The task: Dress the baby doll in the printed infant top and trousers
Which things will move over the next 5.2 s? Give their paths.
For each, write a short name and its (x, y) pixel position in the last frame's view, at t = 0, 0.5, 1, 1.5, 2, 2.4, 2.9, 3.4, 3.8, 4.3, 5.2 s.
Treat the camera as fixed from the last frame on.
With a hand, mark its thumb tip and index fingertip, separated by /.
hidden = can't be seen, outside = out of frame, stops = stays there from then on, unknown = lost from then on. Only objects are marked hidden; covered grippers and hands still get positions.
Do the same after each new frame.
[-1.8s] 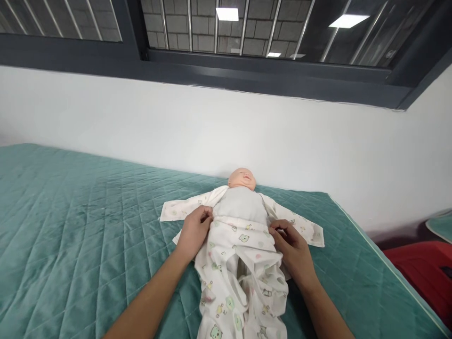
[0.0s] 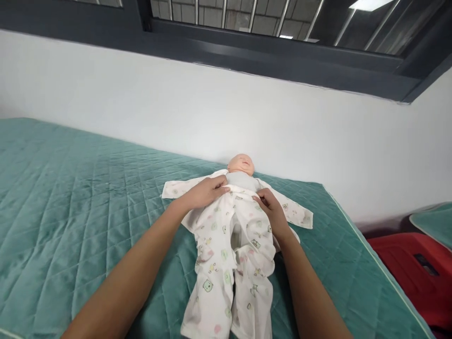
white printed infant top: (216, 176) (216, 176) (216, 176) (216, 176) (211, 184) (210, 186) (208, 186) (207, 186) (211, 183) (206, 183) (206, 183)
left hand: (229, 188)/(221, 191) (227, 186)/(221, 190) (221, 179)/(219, 184) (215, 190)/(217, 193) (204, 184)/(200, 184) (203, 181)/(198, 190) (198, 178)/(196, 182) (187, 186)/(183, 183) (202, 186)/(207, 184) (216, 199)/(218, 196) unknown
right hand: (254, 195)/(257, 201) (255, 185)/(260, 193) (254, 190)/(258, 193) (258, 200)/(260, 196) (267, 201)/(274, 195) (286, 193)/(283, 200) (265, 200)/(267, 205) (291, 197)/(292, 204) (265, 200)/(263, 200) (262, 206)/(262, 213) (255, 218)/(249, 210)

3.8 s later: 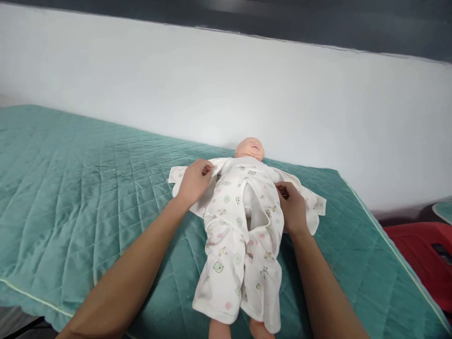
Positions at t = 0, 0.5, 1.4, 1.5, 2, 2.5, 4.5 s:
left hand: (209, 172)/(214, 170) (224, 185)/(225, 182) unknown
right hand: (276, 186)/(274, 187) (272, 192)/(271, 200) (265, 205)/(258, 197) (265, 205)/(258, 198) (267, 200)/(269, 197) (272, 195)/(278, 198) unknown

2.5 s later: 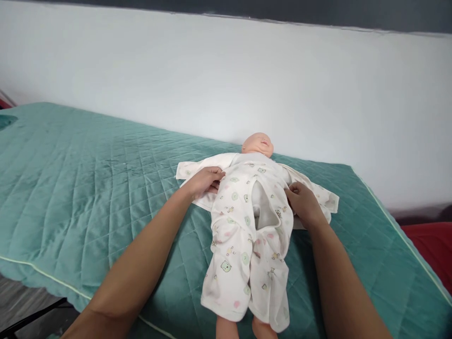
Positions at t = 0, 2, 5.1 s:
white printed infant trousers: (251, 232) (249, 232) (245, 224)
left hand: (230, 176)/(219, 179) (239, 175)/(242, 181) (234, 170)/(234, 165)

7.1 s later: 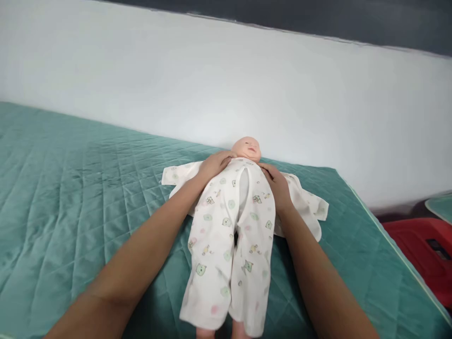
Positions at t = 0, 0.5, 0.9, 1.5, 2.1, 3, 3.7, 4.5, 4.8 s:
white printed infant trousers: (233, 231) (232, 233) (230, 236) (240, 270) (246, 263) (233, 242) (258, 239) (251, 242) (252, 247)
baby doll: (241, 185) (241, 185) (241, 185) (241, 185) (241, 185) (241, 185) (249, 188) (246, 191) (246, 192)
left hand: (230, 159)/(236, 159) (191, 212)/(198, 202) (185, 314)/(193, 306) outside (230, 336)/(241, 330) (200, 234)/(210, 220) (236, 239)/(239, 222) (216, 237)/(225, 234) (212, 241)/(225, 239)
right hand: (262, 169)/(256, 165) (267, 252)/(271, 226) (222, 319)/(209, 313) outside outside (269, 233)/(259, 216) unknown

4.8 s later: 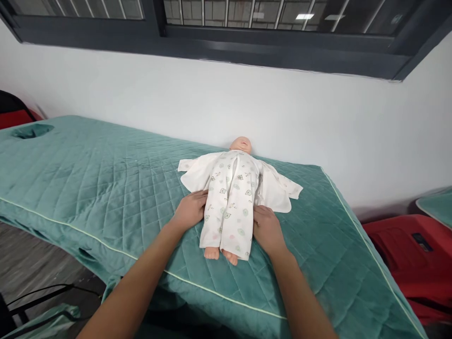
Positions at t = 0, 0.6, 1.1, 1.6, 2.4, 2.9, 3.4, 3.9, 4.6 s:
white printed infant top: (206, 169) (208, 171) (208, 171) (210, 172) (233, 170) (232, 181) (236, 185) (237, 186) (237, 189)
left hand: (208, 202)/(217, 204) (196, 183)/(190, 173) (190, 176)/(185, 175) (188, 171)/(186, 175) (234, 185)/(232, 182) (221, 156)/(224, 158) (237, 149)/(240, 151) (236, 149)/(239, 152) (241, 150)/(241, 151)
right hand: (254, 216)/(246, 221) (266, 215)/(257, 208) (280, 194)/(287, 201) (240, 178)/(244, 190) (247, 150)/(251, 158) (247, 151)/(245, 155) (244, 153)/(241, 153) (242, 152)/(237, 149) (241, 157)/(239, 152)

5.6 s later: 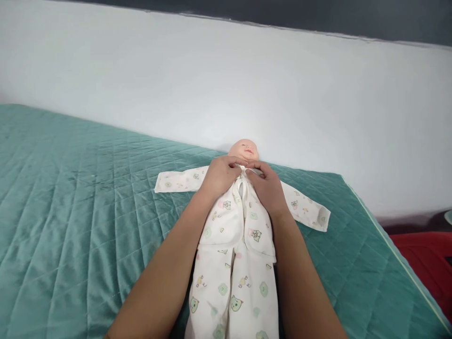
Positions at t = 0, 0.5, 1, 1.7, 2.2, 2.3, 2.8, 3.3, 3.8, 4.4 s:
left hand: (238, 170)/(249, 165) (237, 166)/(249, 165) (233, 165)/(247, 166) (226, 166)/(237, 168) (231, 182)/(238, 176) (235, 181)/(241, 175) (241, 180)/(241, 181) (240, 177)/(242, 180) (242, 181)/(244, 183) (243, 180)/(243, 183)
right hand: (250, 170)/(247, 167) (250, 171)/(243, 171) (249, 176)/(241, 170) (247, 179)/(242, 168) (248, 203)/(250, 181) (247, 203)/(249, 181) (245, 193)/(247, 186) (249, 186)/(249, 189) (254, 184)/(252, 187) (247, 184)/(247, 183)

